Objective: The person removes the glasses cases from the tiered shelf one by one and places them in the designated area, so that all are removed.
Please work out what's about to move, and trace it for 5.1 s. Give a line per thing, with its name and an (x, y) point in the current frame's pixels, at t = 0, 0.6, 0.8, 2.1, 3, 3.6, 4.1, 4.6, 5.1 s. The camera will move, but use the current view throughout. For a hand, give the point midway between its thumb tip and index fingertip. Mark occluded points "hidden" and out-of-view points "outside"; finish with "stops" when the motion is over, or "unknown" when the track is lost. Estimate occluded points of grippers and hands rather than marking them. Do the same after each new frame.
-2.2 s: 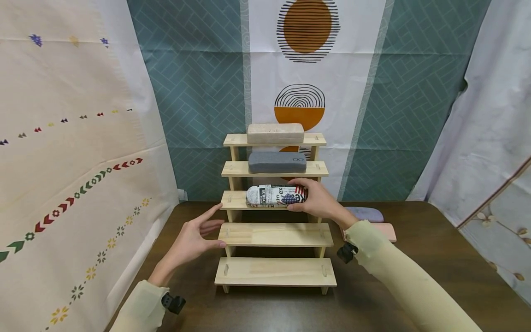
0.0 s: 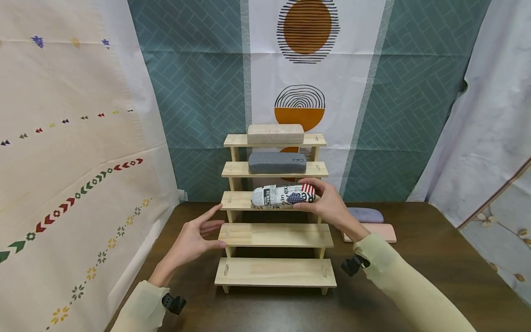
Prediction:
newspaper and flag print glasses case: (283, 196) (297, 203) (301, 206) (362, 224) (385, 240) (382, 249) (380, 251) stops
right hand: (293, 194) (309, 201) (313, 204) (377, 224) (398, 239) (394, 246) (391, 248) stops

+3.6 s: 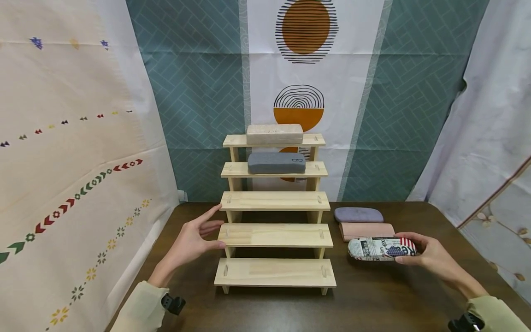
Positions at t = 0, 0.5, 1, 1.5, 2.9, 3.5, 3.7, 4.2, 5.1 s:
right hand: (393, 246) (390, 247) (388, 249) (388, 250) (384, 253) (384, 253) (384, 253) (384, 253) (381, 236)

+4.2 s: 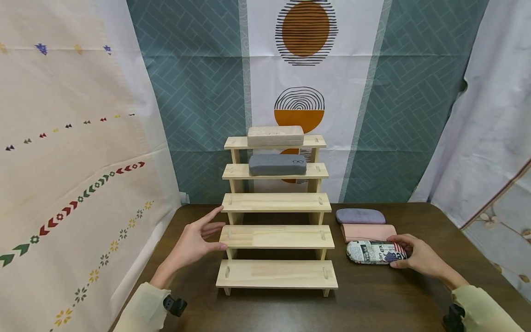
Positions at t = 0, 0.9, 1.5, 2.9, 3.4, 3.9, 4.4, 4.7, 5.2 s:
gray glasses case: (277, 165) (277, 165) (277, 165) (280, 165) (280, 166) (281, 167) (282, 167) (284, 169) (286, 172)
right hand: (386, 254) (383, 237) (331, 193) (293, 164) (289, 165) (291, 166) (292, 165) (294, 167) (297, 170)

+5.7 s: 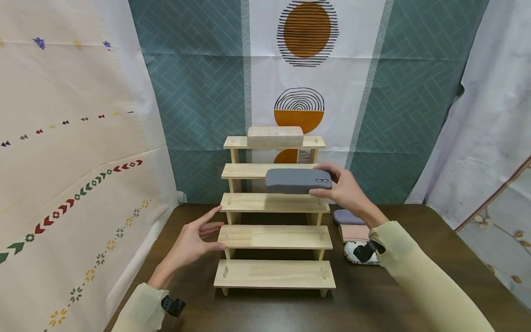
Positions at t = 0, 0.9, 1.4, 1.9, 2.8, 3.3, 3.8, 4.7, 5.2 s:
gray glasses case: (299, 181) (321, 210) (332, 226) (352, 244) (391, 266) (391, 276) stops
right hand: (309, 180) (333, 210) (343, 225) (365, 242) (402, 265) (402, 272) (399, 273) stops

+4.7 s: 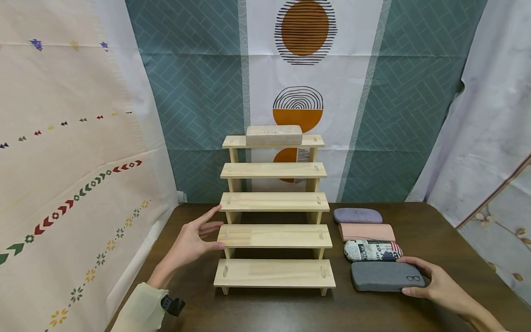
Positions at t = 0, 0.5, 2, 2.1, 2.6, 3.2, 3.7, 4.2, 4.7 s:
right hand: (396, 273) (397, 275) (395, 275) (396, 275) (392, 259) (341, 197) (309, 151) (300, 136) (291, 133)

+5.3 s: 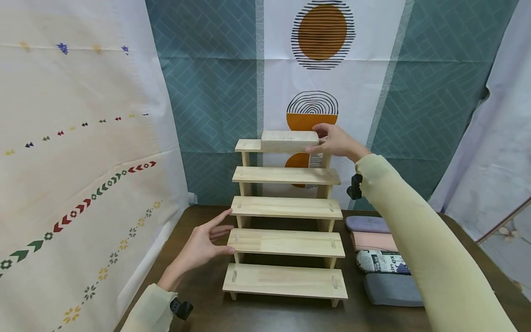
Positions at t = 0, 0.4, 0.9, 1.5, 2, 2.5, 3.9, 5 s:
beige glasses case: (290, 142) (290, 142) (291, 142) (294, 144) (298, 148) (302, 155) (358, 211) (440, 256)
right hand: (306, 140) (302, 140) (302, 142) (306, 144) (310, 148) (314, 155) (372, 213) (455, 259)

